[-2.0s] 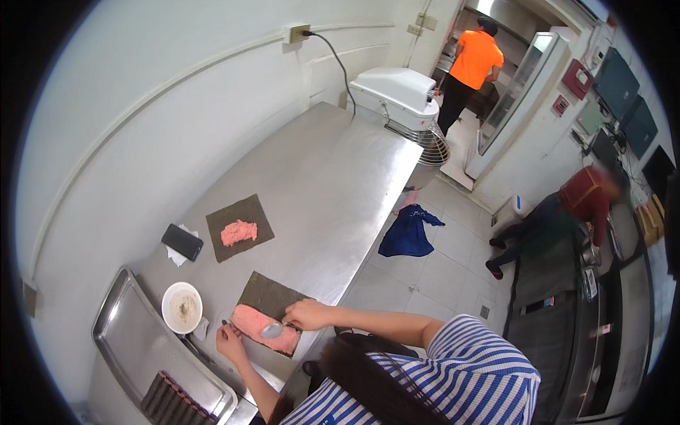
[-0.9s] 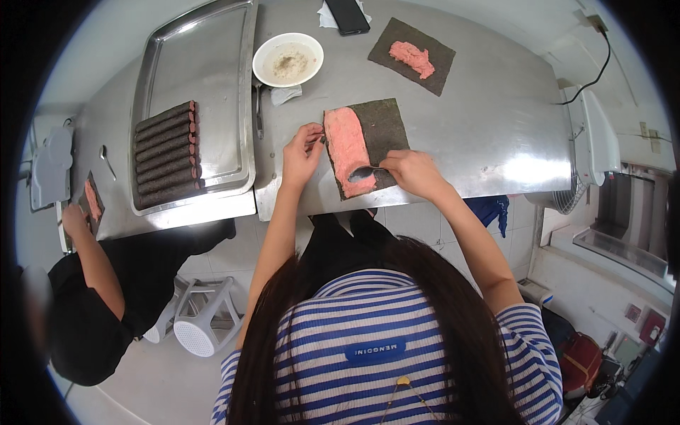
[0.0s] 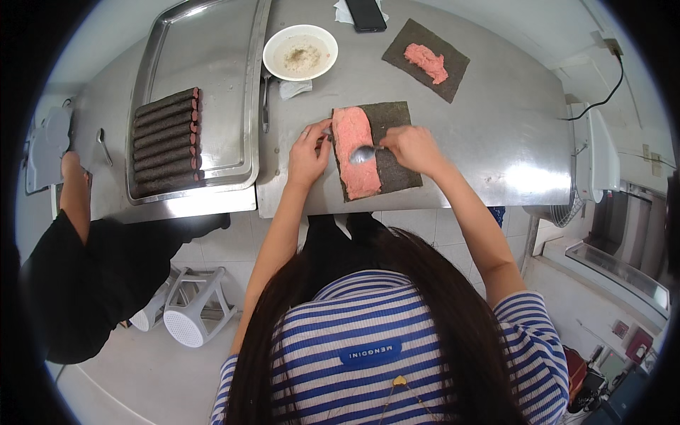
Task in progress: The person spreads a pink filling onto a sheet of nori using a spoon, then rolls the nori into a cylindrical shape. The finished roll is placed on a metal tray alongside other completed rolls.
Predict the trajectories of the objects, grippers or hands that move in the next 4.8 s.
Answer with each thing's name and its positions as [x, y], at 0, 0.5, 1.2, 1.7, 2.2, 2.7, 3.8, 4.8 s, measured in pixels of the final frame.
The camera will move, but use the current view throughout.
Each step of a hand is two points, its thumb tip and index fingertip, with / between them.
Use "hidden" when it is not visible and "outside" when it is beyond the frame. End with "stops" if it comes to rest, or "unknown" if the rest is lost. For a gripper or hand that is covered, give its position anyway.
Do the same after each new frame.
long metal spoon: [378, 149] [383, 126] [363, 93] [368, 152] [378, 186] [365, 215] [377, 206] [380, 106]
right hand: [392, 145]/[385, 145] [396, 120]/[388, 121] [377, 98]/[368, 98] [385, 156]/[376, 151] [393, 198]/[387, 192] [382, 220]/[374, 212] [385, 219]/[382, 210] [392, 110]/[381, 106]

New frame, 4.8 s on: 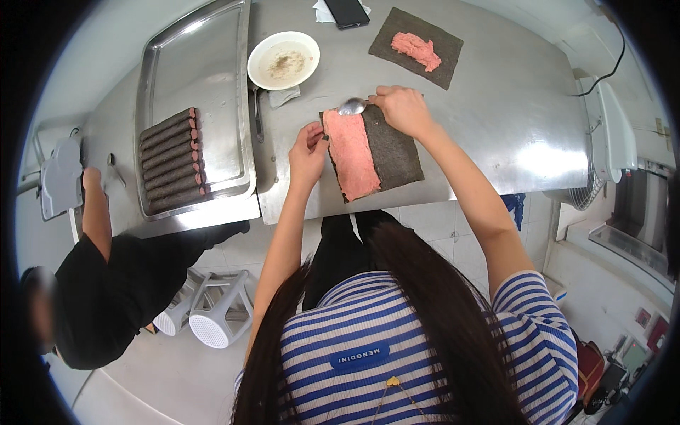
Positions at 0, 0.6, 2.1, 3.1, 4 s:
long metal spoon: [369, 102] [372, 95] [340, 73] [325, 71] [325, 71]
nori sheet with pink filling: [371, 152] [370, 147] [373, 144] [375, 142] [384, 138]
left hand: [324, 138]/[317, 123] [319, 143]/[315, 132] [339, 156]/[338, 150] [341, 156]/[339, 142] [354, 146]/[363, 130]
right hand: [384, 104]/[373, 101] [386, 101]/[384, 101] [349, 78]/[337, 72] [368, 195]/[369, 191] [364, 176]/[370, 154]

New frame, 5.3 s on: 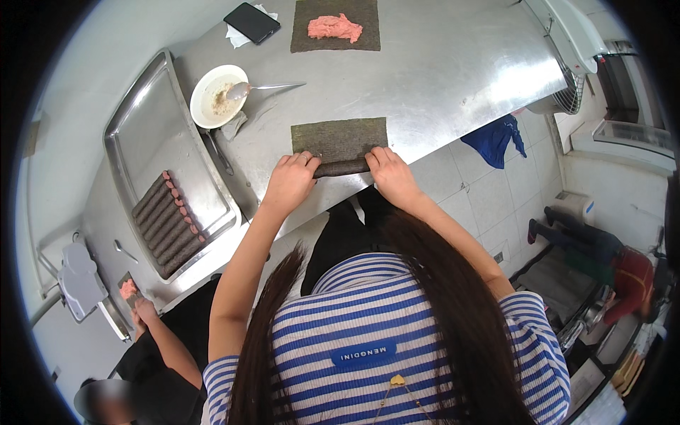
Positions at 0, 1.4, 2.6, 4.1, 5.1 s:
left hand: [313, 180]/[317, 164] [306, 183]/[306, 171] [307, 179]/[310, 160] [303, 179]/[302, 167] [313, 174]/[312, 162]
right hand: [374, 170]/[371, 159] [381, 172]/[379, 164] [345, 176]/[335, 160] [381, 162]/[378, 151] [378, 158]/[370, 147]

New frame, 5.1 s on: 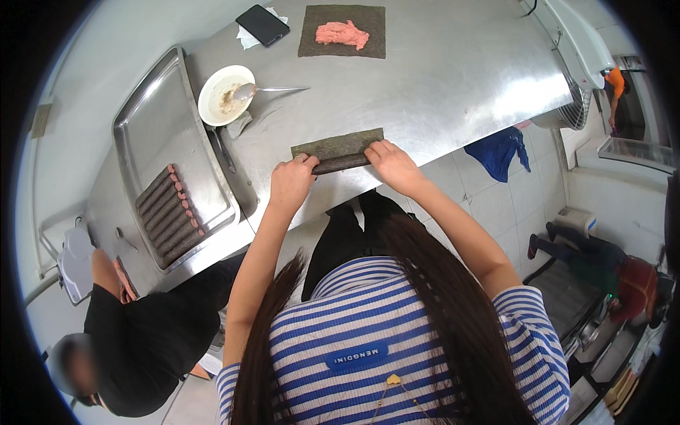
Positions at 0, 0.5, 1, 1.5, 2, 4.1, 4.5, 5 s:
nori sheet with pink filling: [340, 158] [341, 157] [340, 156] [340, 156] [340, 152] [292, 154] stops
left hand: [313, 177]/[312, 165] [310, 174]/[312, 153] [312, 174]/[312, 159] [311, 172]/[314, 155] [311, 169]/[315, 150] [302, 176]/[290, 155] stops
right hand: [377, 165]/[370, 153] [346, 172]/[336, 157] [352, 165]/[346, 151] [369, 161]/[364, 148] [339, 164]/[331, 149] [243, 116]/[236, 105] [265, 142]/[253, 138] [241, 109]/[233, 107]

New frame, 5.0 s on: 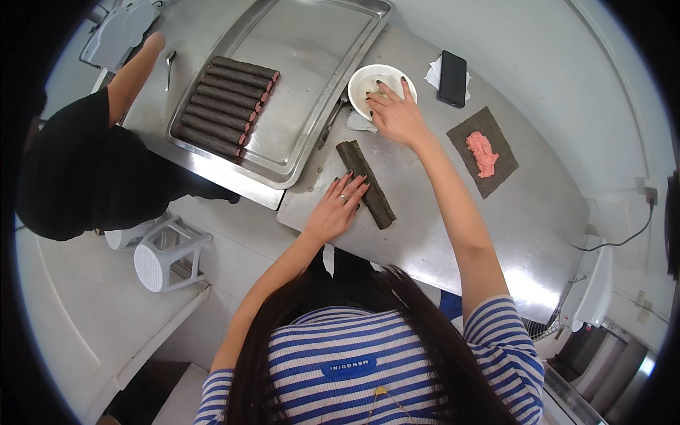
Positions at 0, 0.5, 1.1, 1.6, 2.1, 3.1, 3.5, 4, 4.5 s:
right hand: [376, 114]/[371, 102] [388, 196]/[374, 181] [378, 141]/[369, 129] [387, 145]/[384, 125] [392, 199]/[382, 178] [396, 207]/[383, 186] [403, 225]/[388, 203] [366, 157]/[351, 138] [367, 192]/[369, 170]

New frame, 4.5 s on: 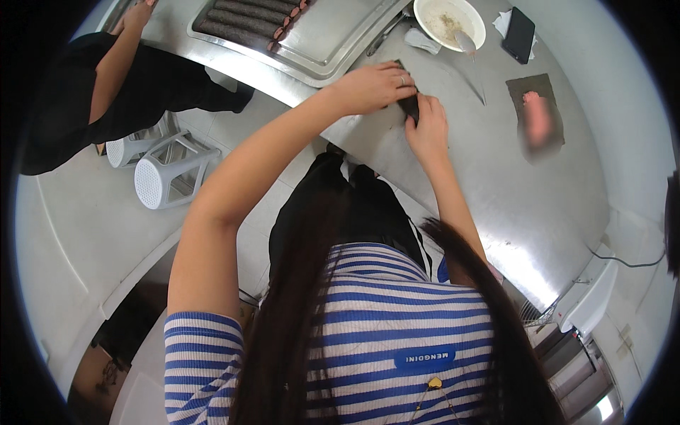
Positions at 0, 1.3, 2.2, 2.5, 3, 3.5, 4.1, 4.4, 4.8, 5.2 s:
nori sheet with pink filling: [409, 102] [409, 119] [409, 114] [415, 119] [418, 124] [416, 118] [414, 117] [416, 120] [417, 117] [417, 114]
left hand: [387, 100]/[415, 90] [369, 94]/[381, 71] [376, 107]/[389, 89] [386, 113]/[403, 98] [381, 108]/[394, 98] [380, 103]/[401, 91] [383, 103]/[396, 94] [382, 100]/[392, 91] [386, 97]/[405, 88] [393, 95]/[399, 90]
right hand: [412, 117]/[420, 94] [432, 135]/[428, 112] [426, 131]/[425, 109] [414, 132]/[416, 114] [424, 140]/[427, 129] [411, 131]/[417, 117] [421, 135]/[426, 123] [441, 156]/[448, 143] [415, 131]/[421, 113] [417, 126]/[423, 112]

